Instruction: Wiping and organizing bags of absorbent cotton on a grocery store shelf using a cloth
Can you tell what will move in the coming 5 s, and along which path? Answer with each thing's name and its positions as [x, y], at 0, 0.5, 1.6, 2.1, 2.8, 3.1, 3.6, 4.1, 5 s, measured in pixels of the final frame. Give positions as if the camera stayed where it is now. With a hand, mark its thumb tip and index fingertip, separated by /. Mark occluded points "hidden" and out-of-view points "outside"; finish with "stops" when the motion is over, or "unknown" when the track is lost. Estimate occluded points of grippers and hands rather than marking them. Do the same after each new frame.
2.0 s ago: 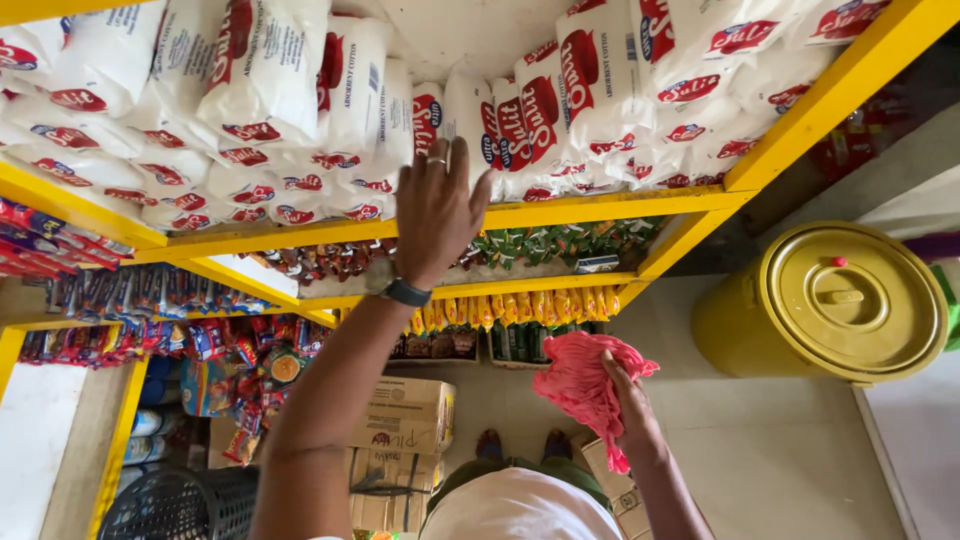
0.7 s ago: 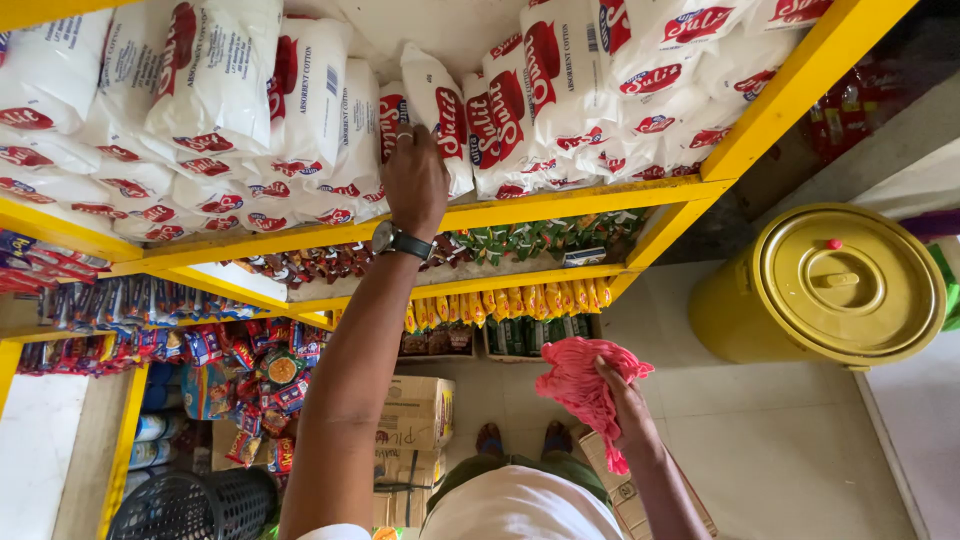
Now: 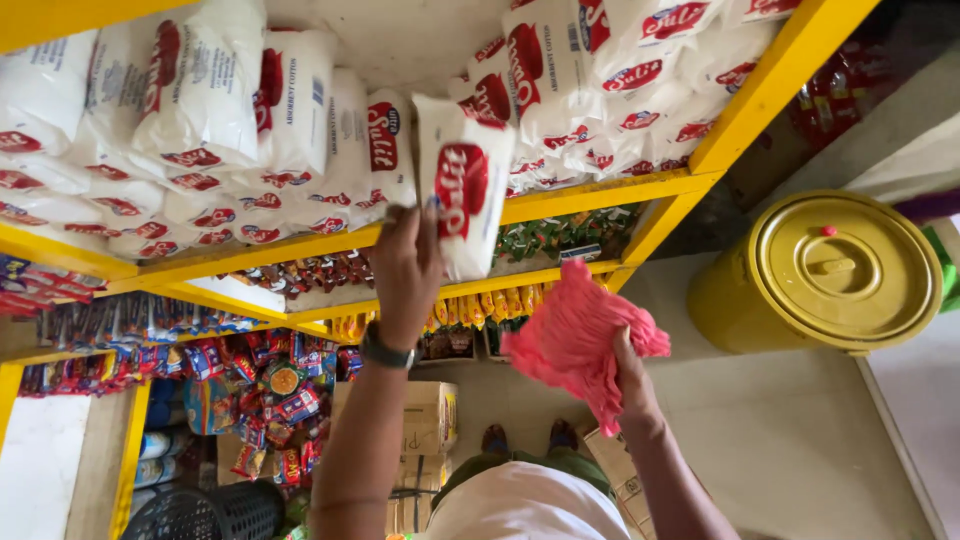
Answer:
pink cloth: [578, 339] [565, 300] [512, 301] [542, 388] [527, 303] [530, 327] [532, 283] [520, 336] [579, 343]
white Sulit cotton bag: [462, 187] [502, 292] [485, 339] [491, 342] [480, 329] [470, 326] [503, 352] [480, 384] [490, 359]
left hand: [431, 214]/[434, 215] [478, 331]/[466, 284] [479, 321]/[473, 288] [479, 322]/[485, 304] [486, 350]/[482, 326] [463, 337]/[472, 325] [496, 339]/[507, 312] [495, 360]/[492, 340] [454, 323]/[484, 311]
right hand: [612, 321]/[586, 315] [506, 296]/[532, 239] [486, 327]/[466, 271] [532, 306]/[483, 316] [521, 297]/[496, 292] [509, 318]/[498, 316] [517, 305]/[498, 295] [491, 356]/[492, 354] [497, 393]/[505, 331]

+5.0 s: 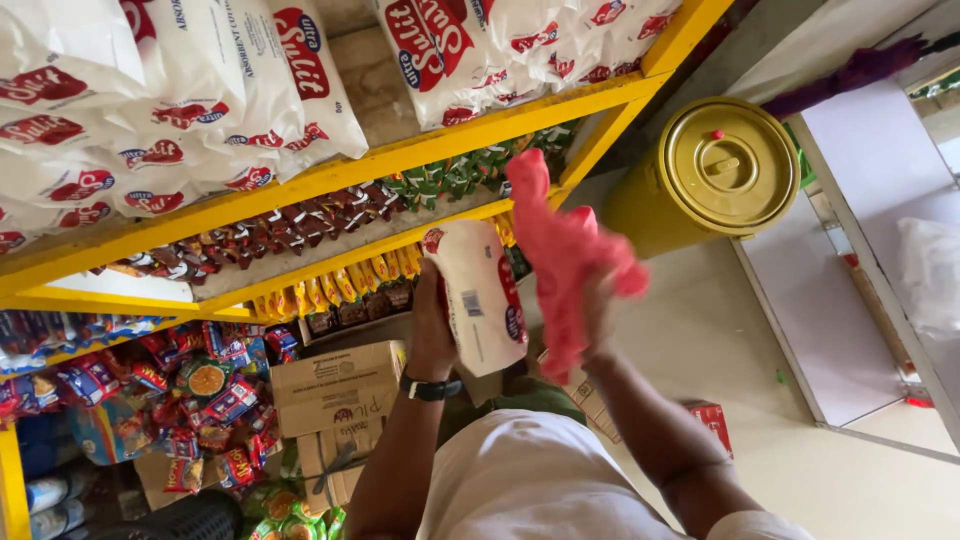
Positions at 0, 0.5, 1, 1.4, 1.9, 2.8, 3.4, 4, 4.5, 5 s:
pink cloth: [567, 258] [528, 288] [499, 263] [523, 262] [514, 273] [481, 255] [459, 263] [516, 310] [515, 310] [511, 301]
white Sulit cotton bag: [477, 294] [473, 281] [445, 245] [457, 269] [450, 267] [434, 265] [397, 240] [437, 268] [462, 273] [463, 271]
left hand: [431, 263]/[458, 245] [434, 258]/[435, 234] [472, 279]/[433, 242] [441, 269]/[431, 227] [474, 275]/[422, 228] [425, 285]/[415, 237] [438, 273]/[426, 237] [427, 285]/[416, 254] [416, 276]/[434, 259] [485, 300]/[443, 243]
right hand: [493, 325]/[488, 261] [472, 296]/[494, 229] [483, 302]/[490, 244] [472, 246]/[470, 248] [477, 257]/[471, 251] [450, 262]/[438, 221] [466, 334]/[436, 283] [477, 259]/[469, 277] [481, 286]/[469, 263] [479, 285]/[466, 271]

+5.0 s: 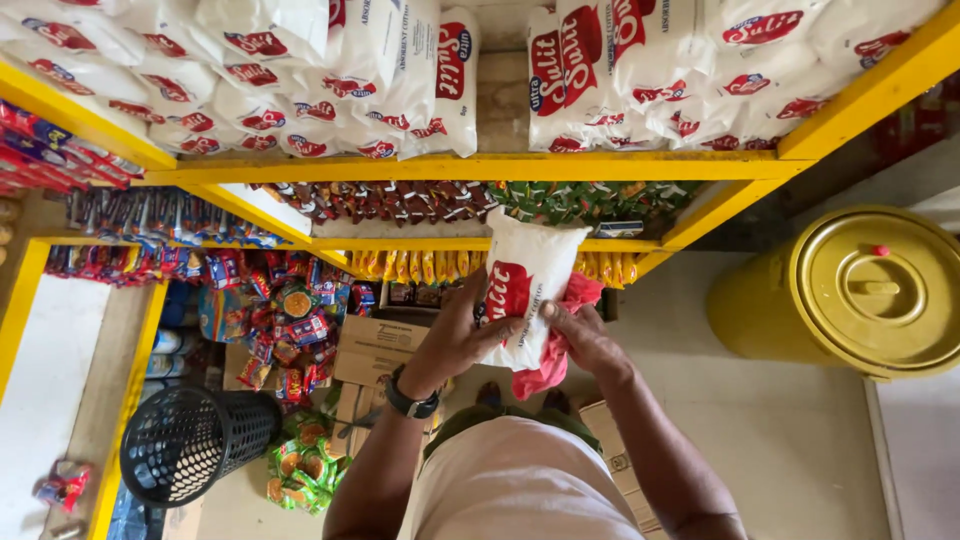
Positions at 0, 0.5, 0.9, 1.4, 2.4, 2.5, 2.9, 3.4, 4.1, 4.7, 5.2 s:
pink cloth: [558, 333] [570, 301] [558, 315] [555, 310] [552, 343] [554, 344] [559, 348] [574, 327] [628, 345] [697, 381] [702, 370]
white Sulit cotton bag: [522, 288] [542, 252] [528, 252] [518, 250] outside outside outside outside outside stops
left hand: [529, 320]/[512, 255] [545, 354]/[525, 272] [527, 335]/[528, 262] [512, 323]/[506, 255] [196, 44]/outside [198, 29]/outside outside [258, 5]/outside [567, 93]/[578, 71] outside outside
right hand: [532, 306]/[527, 290] [543, 251]/[536, 250] [550, 241]/[540, 247] [543, 247]/[540, 249] [548, 290]/[534, 295] [549, 293]/[539, 296] [558, 297]/[541, 302] [590, 321]/[579, 302] [687, 329]/[657, 329] [743, 383]/[726, 373] [739, 371]/[727, 366]

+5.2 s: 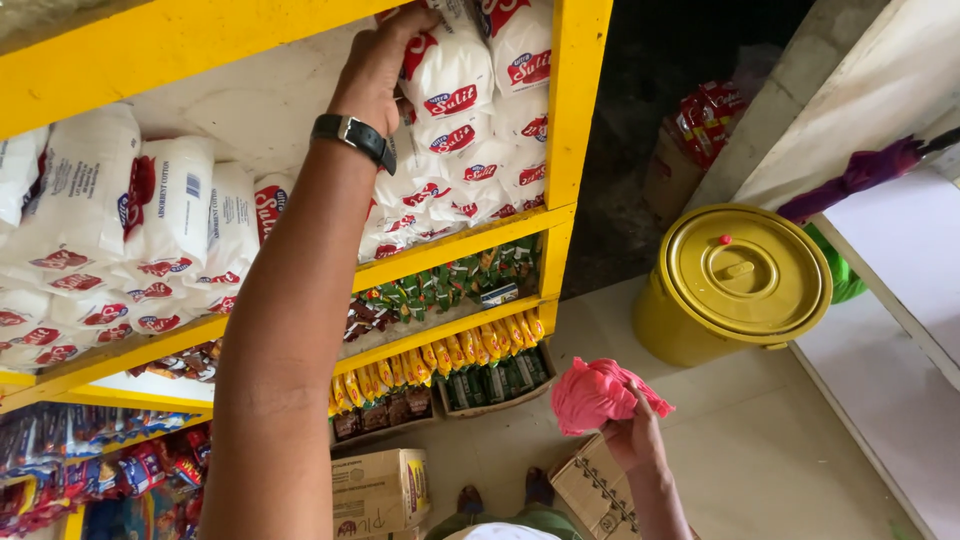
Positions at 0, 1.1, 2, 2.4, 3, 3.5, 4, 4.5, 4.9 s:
pink cloth: [597, 395] [466, 328] [383, 309] [453, 364] [428, 341] [357, 392] [356, 326] [371, 357] [402, 342]
white Sulit cotton bag: [447, 63] [349, 277] [334, 328] [301, 333] [310, 372] [224, 370] [274, 394] [265, 369] [297, 382]
left hand: [432, 15]/[431, 31] [376, 286]/[406, 263] [403, 358]/[400, 335] [366, 361]/[354, 326] [323, 374]/[351, 338] [276, 361]/[324, 332] [314, 381]/[343, 342] [270, 375]/[323, 331] [329, 382]/[339, 367]
right hand: [625, 383]/[614, 382] [446, 360]/[431, 310] [381, 351]/[378, 287] [411, 379]/[425, 359] [396, 357]/[405, 343] [341, 441]/[339, 400] [331, 353]/[333, 329] [341, 389]/[362, 360] [374, 370]/[389, 353]

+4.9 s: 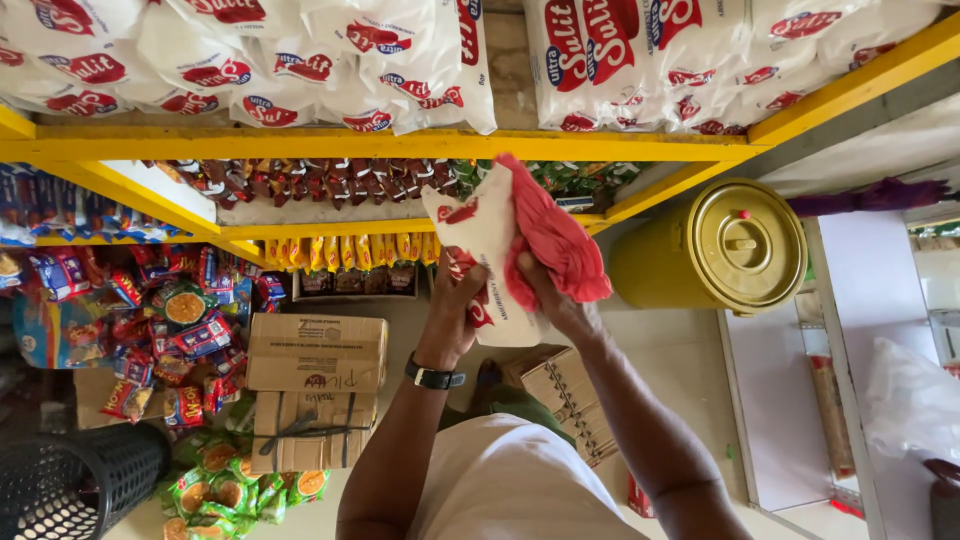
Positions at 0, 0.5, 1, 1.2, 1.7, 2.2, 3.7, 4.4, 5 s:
pink cloth: [552, 237] [489, 301] [496, 253] [484, 300] [524, 228] [556, 262] [555, 311] [538, 225] [511, 122]
white Sulit cotton bag: [483, 258] [440, 234] [446, 249] [437, 232] [480, 269] [495, 255] [522, 231] [529, 141] [499, 53]
left hand: [483, 262]/[477, 245] [454, 249]/[449, 237] [465, 266]/[431, 223] [444, 255]/[416, 221] [482, 264]/[471, 224] [485, 257]/[485, 227] [484, 214]/[509, 211] [494, 191]/[512, 170] [455, 147]/[461, 114]
right hand: [517, 260]/[521, 243] [488, 383]/[475, 312] [477, 297]/[480, 237] [469, 357]/[472, 299] [489, 264]/[511, 200] [501, 264]/[529, 203] [514, 322]/[553, 252] [511, 241]/[549, 202] [504, 154]/[527, 120]

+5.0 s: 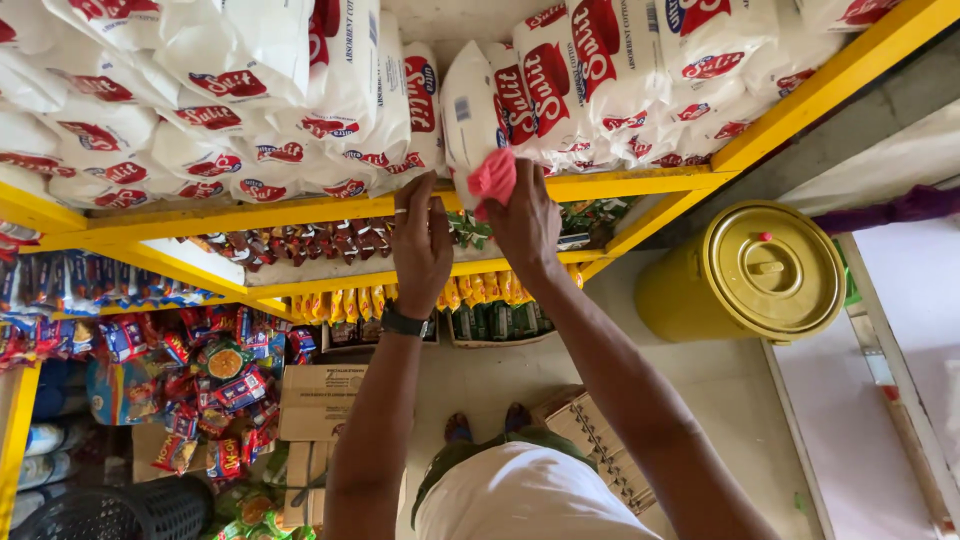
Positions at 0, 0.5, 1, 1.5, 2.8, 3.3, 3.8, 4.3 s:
pink cloth: [492, 177] [468, 144] [564, 279] [647, 387] [678, 374] [615, 293] [519, 280] [497, 237]
white Sulit cotton bag: [473, 120] [461, 85] stops
white Sulit cotton bag: [852, 13] [852, 13] [852, 13] [852, 13] outside [558, 238] [479, 233] [458, 234]
left hand: [435, 204]/[437, 175] [440, 218]/[450, 199] [467, 223]/[472, 199] [641, 100]/[640, 68] outside [546, 285]/[549, 244] [512, 296]/[508, 263] [491, 311]/[492, 276]
right hand: [489, 205]/[507, 173] [470, 169]/[486, 126] [575, 288]/[569, 233] [655, 372]/[652, 361] [692, 362]/[687, 355] [599, 322]/[602, 280] [523, 319]/[498, 272] [465, 299]/[467, 232]

